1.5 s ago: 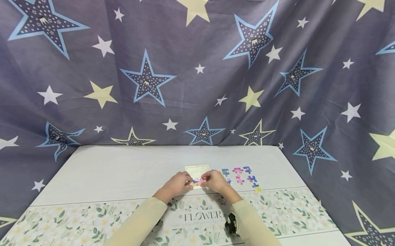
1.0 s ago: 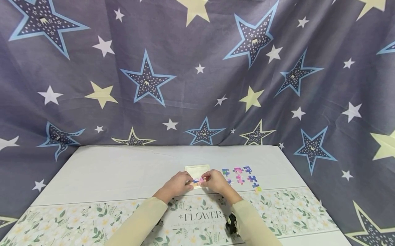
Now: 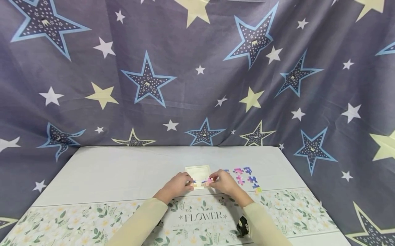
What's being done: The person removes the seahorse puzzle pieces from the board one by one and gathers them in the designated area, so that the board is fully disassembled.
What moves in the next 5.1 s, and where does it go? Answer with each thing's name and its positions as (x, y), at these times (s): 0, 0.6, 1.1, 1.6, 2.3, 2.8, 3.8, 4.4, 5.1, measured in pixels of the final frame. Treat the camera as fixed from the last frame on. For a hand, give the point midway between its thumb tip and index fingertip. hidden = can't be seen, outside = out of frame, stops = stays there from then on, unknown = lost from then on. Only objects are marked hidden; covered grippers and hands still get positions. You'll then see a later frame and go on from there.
pink and blue puzzle piece: (209, 182) (220, 183) (230, 183) (237, 185) (243, 188) stops
right hand: (205, 181) (217, 182) (226, 182) (234, 182) (240, 187) stops

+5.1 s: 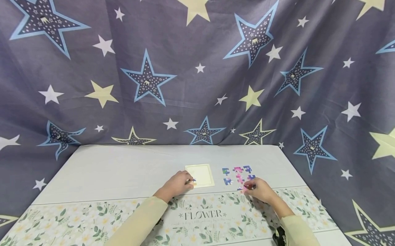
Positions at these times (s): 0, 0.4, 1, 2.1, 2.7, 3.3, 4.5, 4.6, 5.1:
blue and orange puzzle piece: (193, 182) (193, 182) (193, 182) (192, 181) (192, 181) (192, 180) (200, 179) (201, 179) (209, 181)
right hand: (240, 187) (236, 182) (216, 180) (191, 181) (190, 181) (190, 180) (197, 178) (199, 179) (207, 181)

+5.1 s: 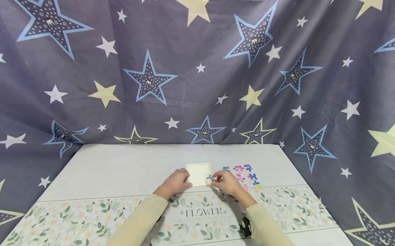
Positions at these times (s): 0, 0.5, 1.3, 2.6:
blue and orange puzzle piece: (210, 180) (217, 181) (227, 184) (233, 189)
right hand: (207, 180) (214, 181) (225, 183) (230, 188)

